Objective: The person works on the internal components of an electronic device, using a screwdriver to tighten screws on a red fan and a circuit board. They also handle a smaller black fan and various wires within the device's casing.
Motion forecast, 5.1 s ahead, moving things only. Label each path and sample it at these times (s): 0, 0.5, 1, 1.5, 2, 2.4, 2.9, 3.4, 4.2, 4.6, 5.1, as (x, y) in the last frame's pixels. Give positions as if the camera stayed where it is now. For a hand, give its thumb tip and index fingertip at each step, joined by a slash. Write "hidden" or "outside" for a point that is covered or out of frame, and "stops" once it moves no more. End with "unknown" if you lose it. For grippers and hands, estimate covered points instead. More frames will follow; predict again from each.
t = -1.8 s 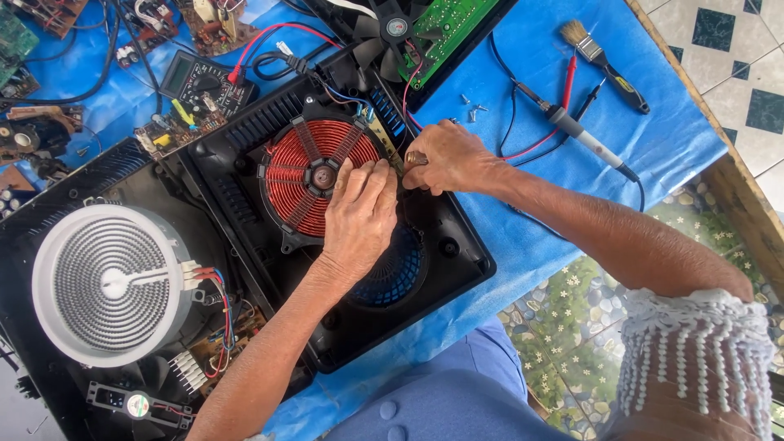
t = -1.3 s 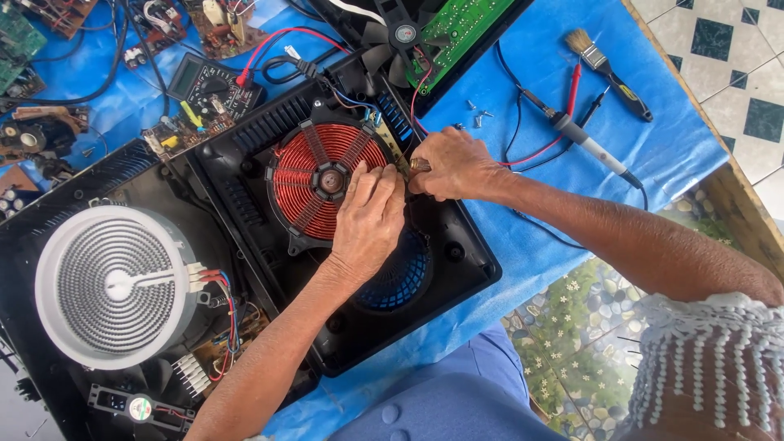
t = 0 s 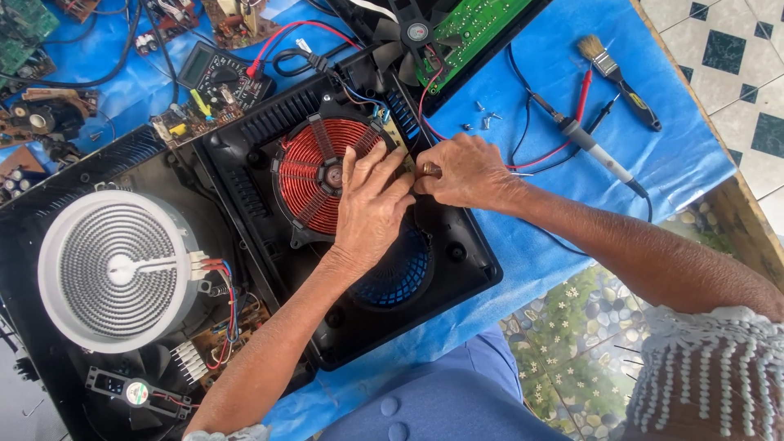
screwdriver with brass cap: (472, 172) (474, 174) (560, 112) (531, 103) (521, 103) (510, 160) (477, 183) (465, 179) stops
left hand: (414, 190)/(412, 173) (415, 190)/(413, 178) (409, 194)/(414, 182) (415, 189)/(414, 180) (415, 186)/(414, 178) (416, 191)/(414, 180) (417, 190)/(412, 179) (414, 196)/(411, 162) stops
right hand: (418, 182)/(419, 175) (426, 170)/(425, 173) (513, 101)/(507, 100) (487, 101)/(490, 97) (493, 95)/(496, 92) (444, 166)/(444, 174) (420, 182)/(419, 185) (414, 181)/(420, 187) (427, 178)/(431, 178) (420, 175)/(432, 177) (428, 177)/(426, 179)

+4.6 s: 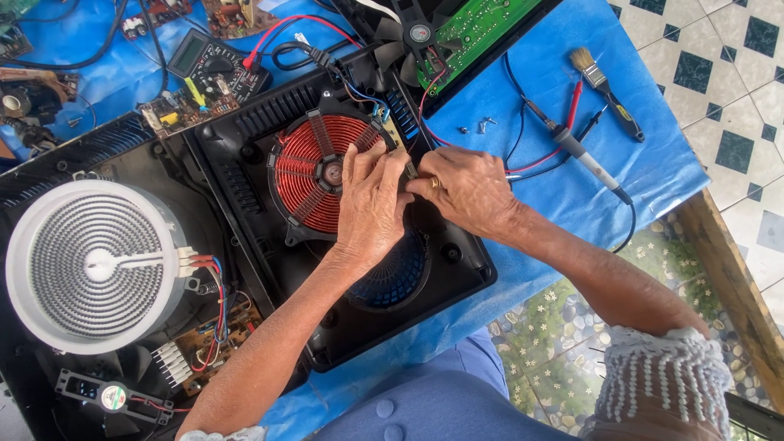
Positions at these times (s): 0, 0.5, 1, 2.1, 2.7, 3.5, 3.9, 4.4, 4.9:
right hand: (417, 177)/(429, 180) (424, 180)/(423, 182) (417, 184)/(429, 177) (420, 185)/(421, 182) (420, 188)/(408, 185) (416, 184)/(419, 176) (417, 186)/(417, 174) (410, 186)/(432, 180) (420, 179)/(423, 188)

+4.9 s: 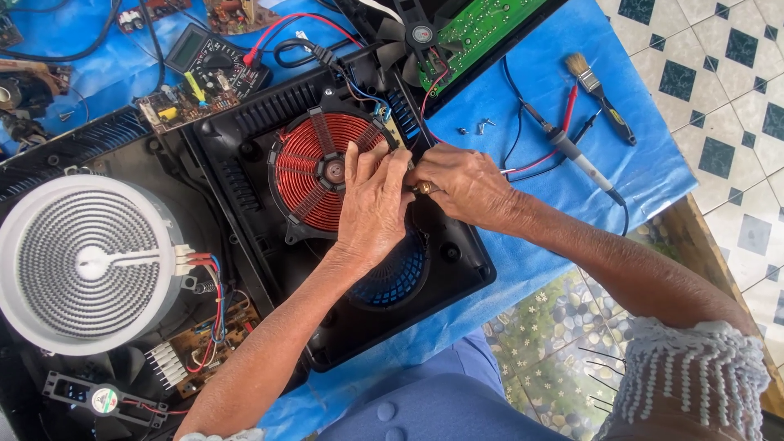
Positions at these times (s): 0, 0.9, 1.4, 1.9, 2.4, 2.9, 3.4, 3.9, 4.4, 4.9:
left hand: (410, 196)/(408, 153) (407, 198)/(411, 157) (407, 198)/(411, 157) (411, 197)/(411, 155) (409, 199)/(411, 158) (406, 198)/(408, 159) (408, 196)/(413, 178) stops
right hand: (418, 179)/(421, 188) (429, 181)/(430, 186) (422, 183)/(428, 180) (431, 188)/(422, 184) (426, 178)/(428, 181) (412, 192)/(425, 177) (452, 198)/(445, 181) (451, 197)/(442, 186) (456, 189)/(448, 182) (423, 195)/(423, 177)

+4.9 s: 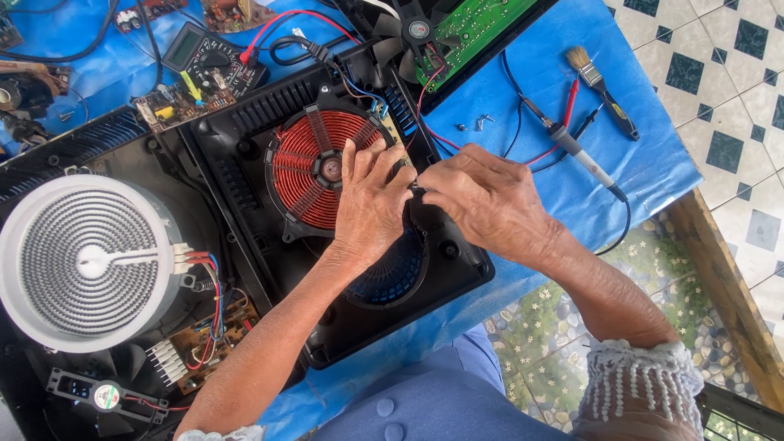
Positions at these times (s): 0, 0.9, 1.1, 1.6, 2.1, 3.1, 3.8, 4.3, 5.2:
screwdriver with brass cap: (451, 184) (429, 171) (427, 167) (423, 169) (415, 170) (416, 168) (417, 172) (416, 167) (409, 170)
right hand: (419, 191)/(419, 173) (403, 172)/(398, 139) (415, 164)/(389, 138) (388, 163)/(383, 146) (391, 173)/(398, 147) (414, 182)/(395, 161) (413, 185)/(399, 164) (401, 161)/(391, 137) (385, 167)/(395, 144)

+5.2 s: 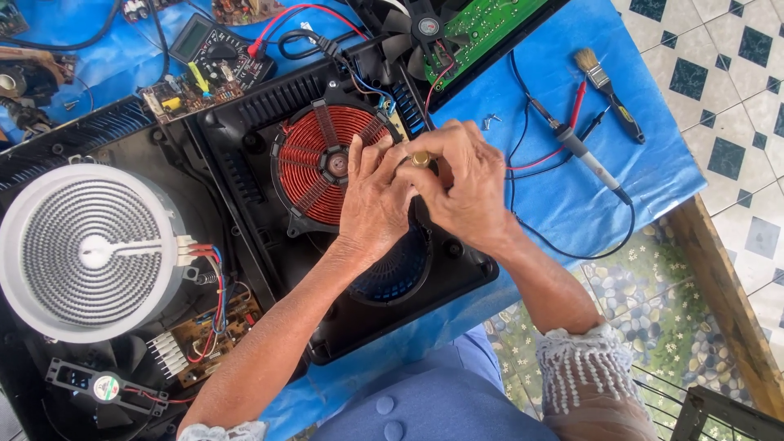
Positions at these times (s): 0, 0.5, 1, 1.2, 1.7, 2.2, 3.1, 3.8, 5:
screwdriver with brass cap: (420, 163) (423, 161) (424, 147) (425, 152) (440, 156) (542, 136) (541, 115) (384, 151) (316, 189)
left hand: (415, 184)/(413, 164) (416, 182)/(415, 161) (437, 174)/(423, 161) (435, 174)/(428, 179) (445, 172)/(442, 175) (435, 172)/(449, 143) (293, 219)/(297, 205) (253, 232)/(252, 230) (259, 215)/(254, 217)
right hand: (397, 160)/(407, 136) (399, 162)/(401, 138) (395, 156)/(429, 136) (396, 166)/(420, 146) (409, 162)/(426, 141) (592, 121)/(585, 98) (502, 109)/(500, 102) (341, 173)/(335, 168) (283, 220)/(276, 223)

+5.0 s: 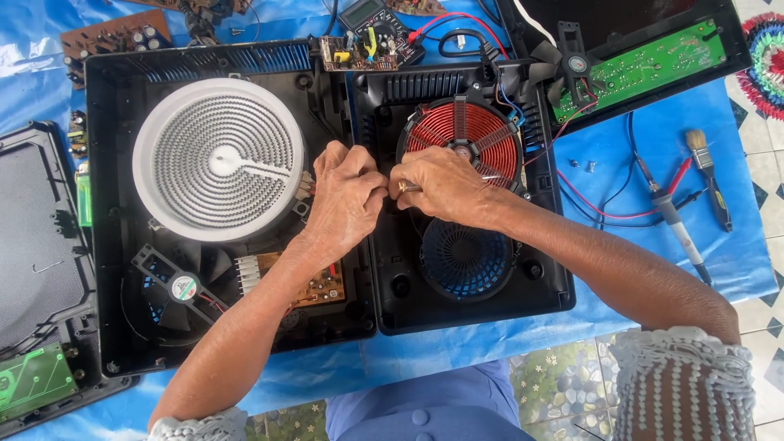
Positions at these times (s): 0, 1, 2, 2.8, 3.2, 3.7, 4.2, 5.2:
screwdriver with brass cap: (446, 183) (434, 170) (444, 171) (450, 181) (443, 196) (448, 194) (427, 192) (398, 191)
left hand: (388, 188)/(384, 188) (388, 174)/(383, 177) (386, 169)/(383, 176) (390, 211)/(397, 195) (401, 205)/(396, 199) (409, 204)/(400, 203) (401, 185)/(393, 186) (385, 213)/(393, 212)
right hand: (402, 200)/(398, 201) (389, 202)/(403, 194) (395, 199)/(406, 198) (442, 202)/(443, 179) (435, 209)/(429, 191) (432, 200)/(428, 182) (403, 197)/(392, 172) (381, 206)/(354, 164)

